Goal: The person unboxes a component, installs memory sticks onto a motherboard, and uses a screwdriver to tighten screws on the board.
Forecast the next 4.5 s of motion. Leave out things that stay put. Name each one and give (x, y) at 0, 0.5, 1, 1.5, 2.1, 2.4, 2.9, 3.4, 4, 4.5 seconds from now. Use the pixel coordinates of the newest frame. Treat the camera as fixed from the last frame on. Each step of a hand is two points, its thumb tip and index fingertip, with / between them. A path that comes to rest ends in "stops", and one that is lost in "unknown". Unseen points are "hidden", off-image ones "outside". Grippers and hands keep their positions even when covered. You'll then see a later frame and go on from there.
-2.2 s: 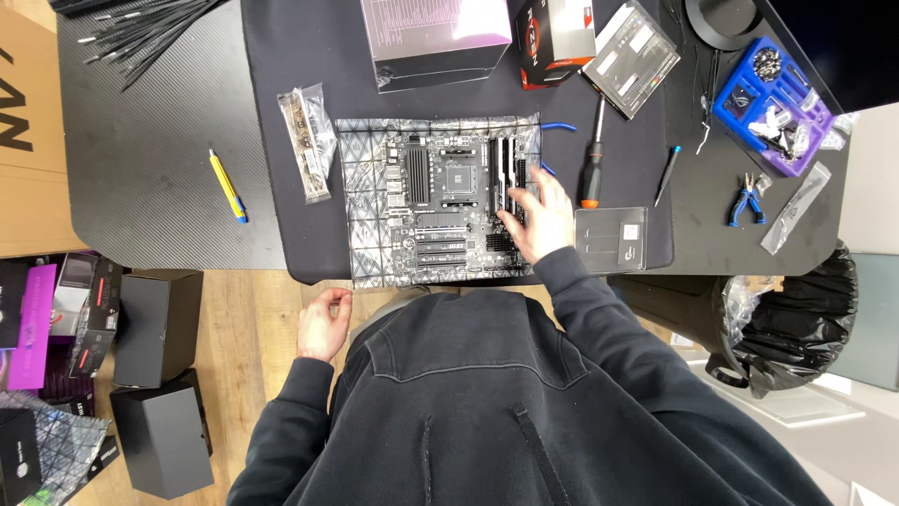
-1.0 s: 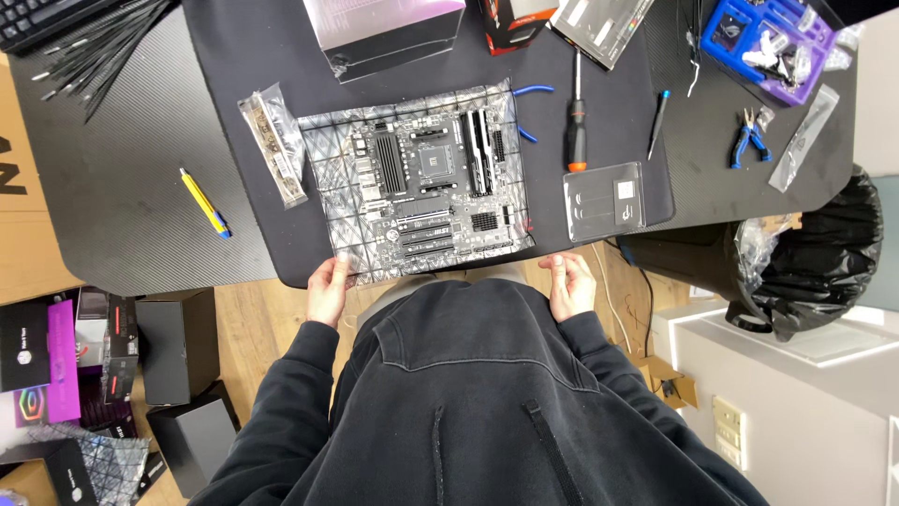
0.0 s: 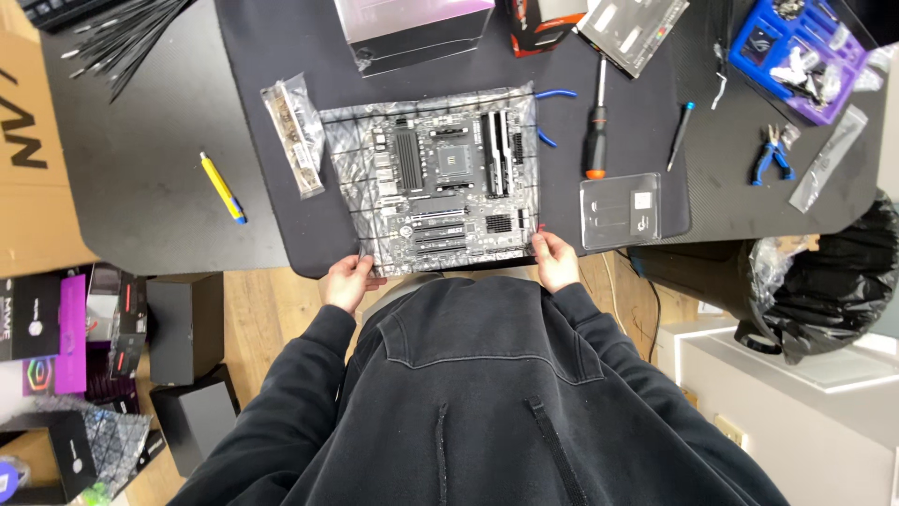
black motherboard: (452, 186) (446, 174) (441, 152) (412, 127) stops
grid-patterned anti-static bag: (437, 183) (433, 173) (423, 148) (399, 126) stops
black and orange screwdriver: (598, 119) (598, 119) (598, 119) (598, 119) (598, 119) (606, 122) (556, 238) (549, 252) (491, 210) (357, 133)
left hand: (369, 256)/(374, 259) (365, 248)/(371, 255) (354, 222)/(361, 234) (329, 206)/(337, 215) (296, 279)/(311, 281) (315, 303)/(326, 308) (482, 282)/(519, 295) (498, 301)/(501, 268) (466, 255)/(458, 212) (334, 143)/(348, 116)
right hand: (538, 233)/(535, 232) (530, 228)/(529, 222) (517, 211)/(517, 204) (497, 192)/(493, 181) (593, 111)/(611, 103) (603, 126)/(611, 119) (551, 256)/(546, 208) (575, 230)/(544, 213) (525, 173)/(513, 175) (532, 158)/(519, 153)

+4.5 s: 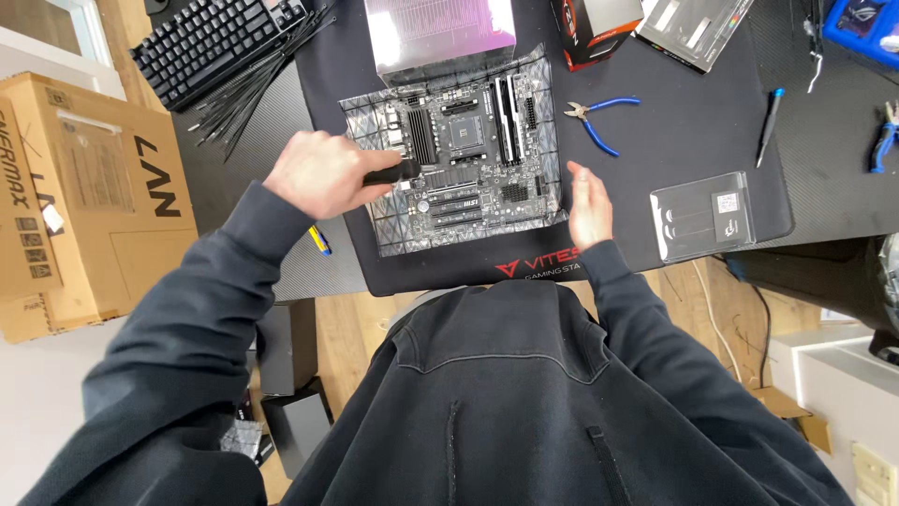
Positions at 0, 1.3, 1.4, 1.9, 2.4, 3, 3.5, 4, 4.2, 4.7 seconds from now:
black and orange screwdriver: (405, 170) (430, 158) (432, 160) (440, 150) (436, 153) (442, 159) (435, 159) (431, 151) (437, 154) (440, 153)
left hand: (385, 181)/(397, 155) (404, 168)/(416, 155) (412, 165)/(416, 159) (426, 143)/(407, 139) (434, 138)/(403, 157) (428, 159)/(413, 137) (409, 179)/(413, 163) (428, 169)/(407, 162) (415, 171)/(429, 157) (424, 160)/(417, 148)
right hand: (582, 170)/(570, 165) (552, 180)/(548, 169) (553, 181)/(548, 169) (547, 188)/(549, 173) (552, 189)/(551, 172) (562, 177)/(569, 157) (444, 176)/(445, 162) (442, 167)/(437, 163) (442, 167)/(438, 169) (444, 172)/(430, 149)

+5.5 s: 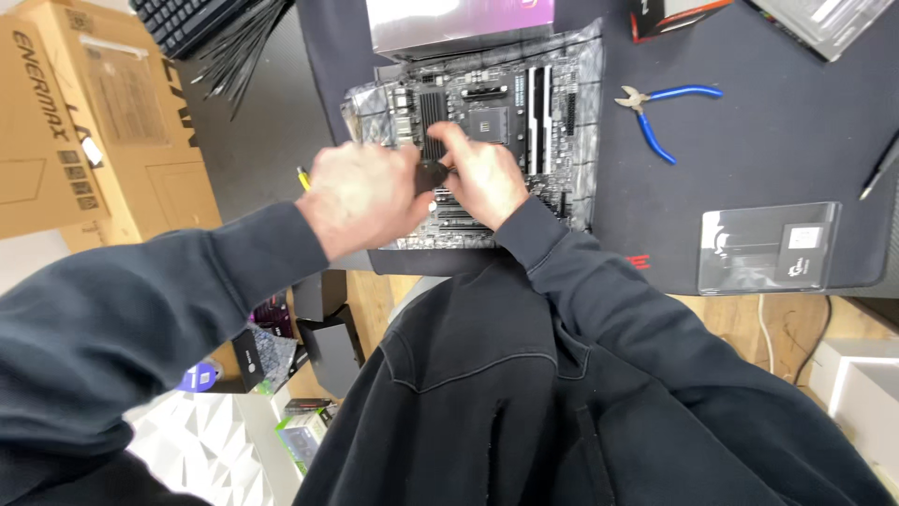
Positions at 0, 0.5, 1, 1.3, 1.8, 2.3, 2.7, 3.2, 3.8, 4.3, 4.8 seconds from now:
black and orange screwdriver: (434, 173) (444, 176) (443, 172) (453, 189) (392, 189) (338, 257) (351, 283) (377, 226) (445, 184) (461, 186) (500, 175)
small metal screw: hidden hidden hidden hidden hidden hidden hidden (634, 194) (655, 207) stops
left hand: (420, 198)/(408, 170) (421, 193)/(416, 173) (429, 187)/(410, 176) (422, 209)/(430, 152) (355, 218)/(360, 173) (316, 301)/(312, 260) (332, 320)/(326, 290) (356, 251)/(354, 219) (424, 209)/(431, 172) (433, 202)/(444, 179) (486, 178)/(459, 169)
right hand: (448, 182)/(428, 131) (460, 177)/(436, 113) (458, 179)/(436, 131) (538, 191)/(508, 168) (524, 205)/(520, 186) (466, 154)/(471, 150) (473, 154)/(482, 150) (639, 192)/(647, 191) (632, 220)/(644, 203) (631, 221)/(642, 205) (630, 234)/(643, 213)

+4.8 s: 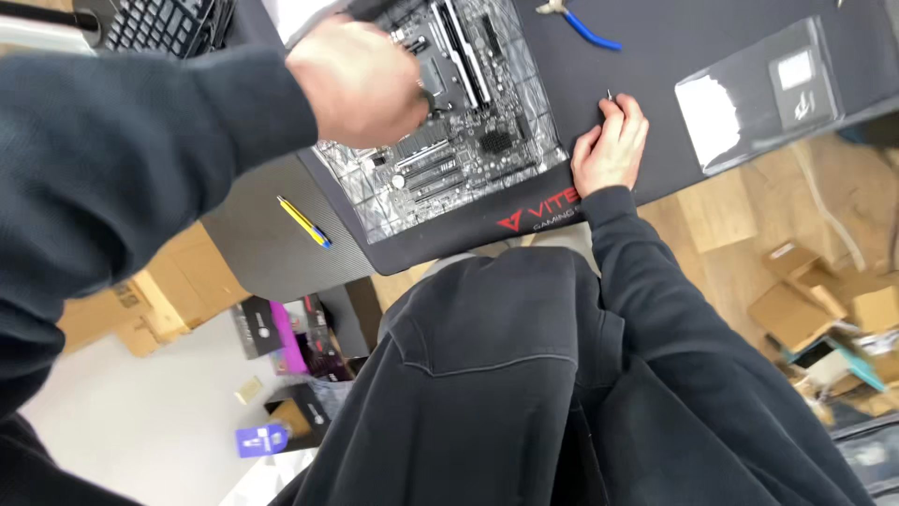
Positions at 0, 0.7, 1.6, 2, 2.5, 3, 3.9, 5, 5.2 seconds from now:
black and orange screwdriver: (424, 103) (410, 123) (419, 121) (422, 117) (419, 117) (418, 109) (409, 103) (419, 108) (425, 104)
left hand: (411, 109)/(383, 111) (384, 140)/(368, 127) (412, 136)/(380, 137) (397, 132)/(383, 131) (403, 129)/(385, 116) (403, 112)/(388, 97) (407, 108)/(382, 105) (414, 121)/(393, 102) (420, 116)/(399, 102)
right hand: (603, 136)/(606, 109) (599, 134)/(604, 108) (432, 132)/(439, 100) (432, 109)/(446, 110) (431, 118)/(430, 114) (440, 110)/(410, 72) (435, 115)/(408, 74) (440, 116)/(390, 71) (442, 113)/(392, 68)

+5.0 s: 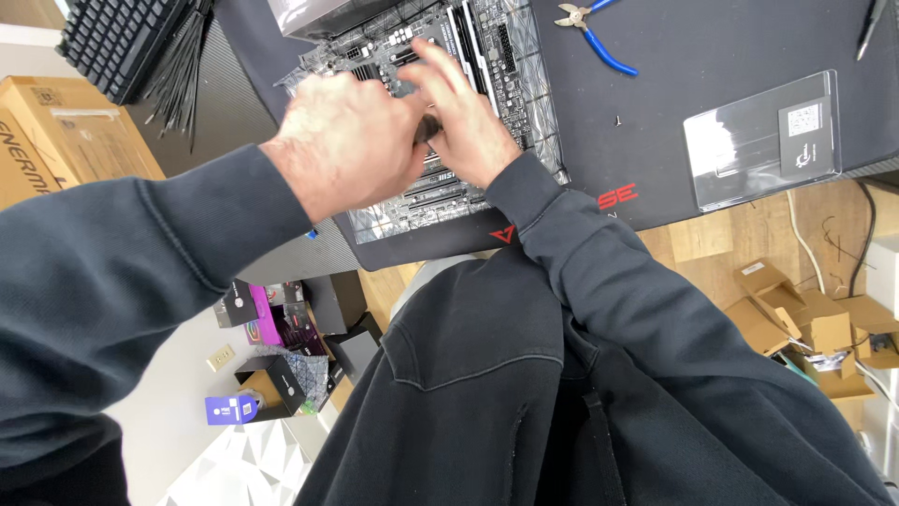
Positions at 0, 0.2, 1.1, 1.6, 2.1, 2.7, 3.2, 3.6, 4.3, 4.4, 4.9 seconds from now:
black and orange screwdriver: (426, 128) (433, 124) (328, 262) (320, 284) (350, 271) (417, 301) (376, 282) (318, 211) (322, 88) (323, 86) (349, 37)
black plastic cooler bracket: hidden hidden (434, 117) (638, 95) (614, 119) stops
left hand: (420, 142)/(398, 117) (426, 138)/(405, 117) (305, 307)/(307, 279) (302, 326)/(299, 302) (329, 314)/(325, 283) (386, 335)/(389, 301) (354, 329)/(355, 299) (292, 248)/(288, 222) (313, 108)/(297, 75) (313, 107)/(299, 74) (352, 22)/(338, 19)
right hand: (445, 131)/(398, 81) (448, 127)/(400, 77) (438, 106)/(436, 104) (625, 109)/(632, 115) (644, 116)/(644, 118) (642, 128)/(624, 149) (660, 126)/(674, 95) (644, 170)/(644, 181) (627, 181)/(649, 189) (627, 182)/(649, 190) (630, 174)/(642, 188)

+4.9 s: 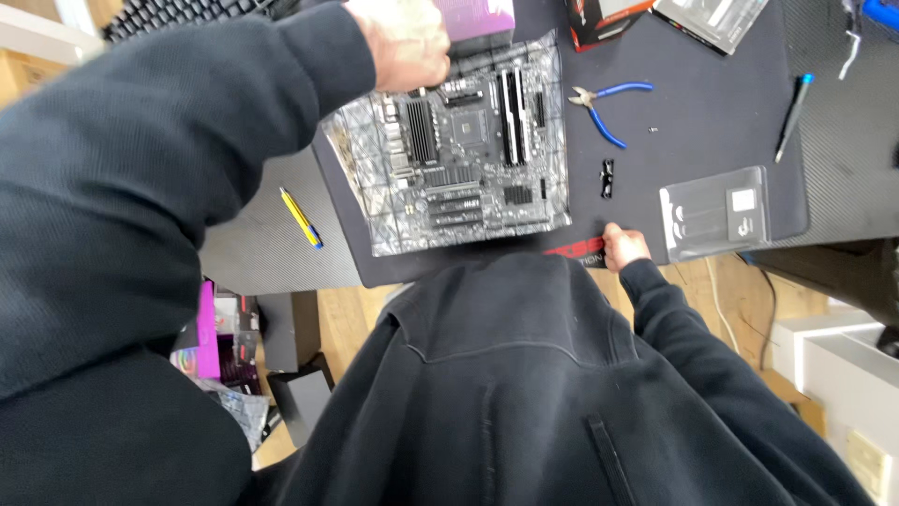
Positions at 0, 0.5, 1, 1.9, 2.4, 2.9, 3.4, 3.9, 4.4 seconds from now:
black and orange screwdriver: (428, 77) (429, 87) (428, 106) (420, 97) (426, 99) (427, 94) (427, 96) (435, 95) (442, 86)
left hand: (435, 67)/(424, 63) (426, 76)/(396, 81) (408, 100)/(410, 76) (409, 94)/(393, 81) (397, 87)/(393, 70) (420, 81)/(387, 88) (419, 93)/(383, 80) (400, 76)/(400, 90) (427, 69)/(407, 80)
right hand: (607, 234)/(617, 245) (598, 234)/(601, 258) (593, 240)/(605, 261) (597, 243)/(609, 263) (597, 244)/(608, 263) (595, 242)/(605, 263) (598, 242)/(612, 262) (600, 194)/(596, 214) (423, 108)/(437, 104)

